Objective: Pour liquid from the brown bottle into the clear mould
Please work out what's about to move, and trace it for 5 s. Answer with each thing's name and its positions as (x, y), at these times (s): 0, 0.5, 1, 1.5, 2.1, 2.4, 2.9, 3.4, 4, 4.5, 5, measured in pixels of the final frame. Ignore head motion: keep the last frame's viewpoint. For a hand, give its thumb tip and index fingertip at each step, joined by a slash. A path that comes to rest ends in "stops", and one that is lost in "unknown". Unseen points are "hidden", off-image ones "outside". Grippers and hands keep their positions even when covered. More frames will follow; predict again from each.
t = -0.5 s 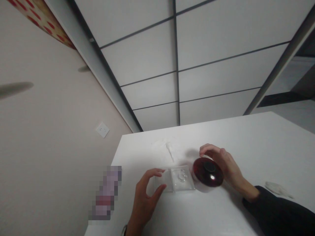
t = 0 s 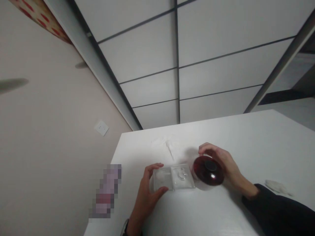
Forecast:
left hand: (166, 184)/(159, 167) (163, 178)/(160, 171) (162, 179)/(163, 170) (162, 177)/(159, 170) (165, 179)/(161, 169) (166, 180)/(161, 169) (166, 180)/(162, 169) (166, 179)/(162, 169) (163, 176)/(160, 171) stops
right hand: (215, 147)/(201, 155) (214, 147)/(200, 154) (212, 146)/(200, 155) (211, 147)/(199, 156) (214, 147)/(200, 156) (213, 146)/(199, 156) (212, 146)/(199, 156) (212, 146)/(199, 157) (211, 146)/(198, 157) (212, 146)/(198, 157) (211, 143)/(191, 158)

